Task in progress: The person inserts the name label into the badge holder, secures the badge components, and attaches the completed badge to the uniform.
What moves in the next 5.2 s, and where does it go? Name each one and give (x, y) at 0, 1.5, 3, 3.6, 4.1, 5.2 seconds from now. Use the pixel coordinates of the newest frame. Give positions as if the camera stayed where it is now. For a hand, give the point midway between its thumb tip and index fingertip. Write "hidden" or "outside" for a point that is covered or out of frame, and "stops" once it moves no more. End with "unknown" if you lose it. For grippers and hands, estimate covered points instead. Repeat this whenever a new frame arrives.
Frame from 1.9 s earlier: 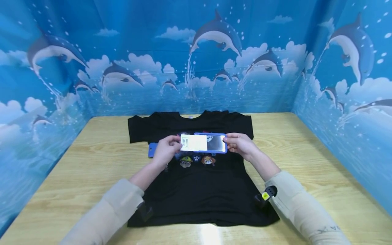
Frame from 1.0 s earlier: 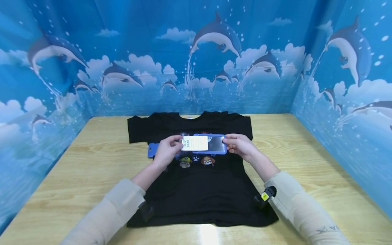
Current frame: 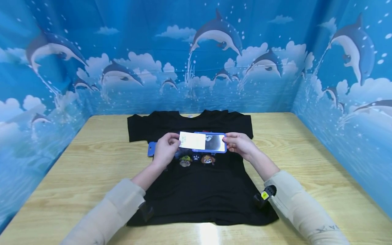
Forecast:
white name card: (192, 141) (202, 141) (205, 140) (204, 141) (204, 142) (211, 142)
left hand: (179, 138) (188, 141) (189, 144) (189, 145) (188, 145) (160, 142)
right hand: (222, 138) (220, 137) (214, 137) (213, 138) (214, 139) (221, 139)

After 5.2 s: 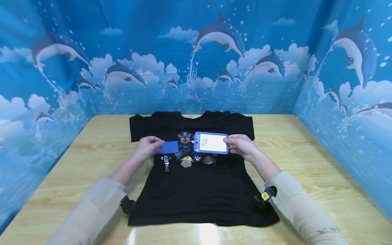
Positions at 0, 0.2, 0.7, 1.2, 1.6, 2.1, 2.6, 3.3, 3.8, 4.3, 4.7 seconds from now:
blue badge back cover: (167, 148) (167, 148) (164, 148) (165, 148) (166, 147) (166, 147) (165, 145) (163, 146) (161, 140) (169, 140) (175, 140)
left hand: (162, 142) (158, 143) (151, 145) (151, 149) (151, 150) (152, 150) (150, 147) (147, 143) (146, 139) (153, 138) (159, 138)

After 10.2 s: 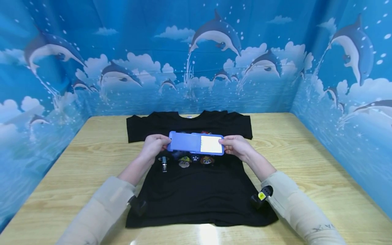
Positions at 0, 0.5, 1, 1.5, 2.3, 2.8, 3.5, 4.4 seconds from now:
blue badge holder frame with clear window: (207, 144) (205, 144) (205, 145) (205, 145) (202, 145) (201, 145) stops

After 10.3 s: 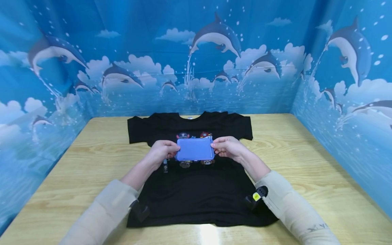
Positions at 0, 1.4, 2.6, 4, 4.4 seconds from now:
blue badge back cover: (194, 149) (195, 147) (199, 149) (201, 148) (202, 146)
left hand: (179, 149) (181, 147) (166, 148) (166, 160) (164, 162)

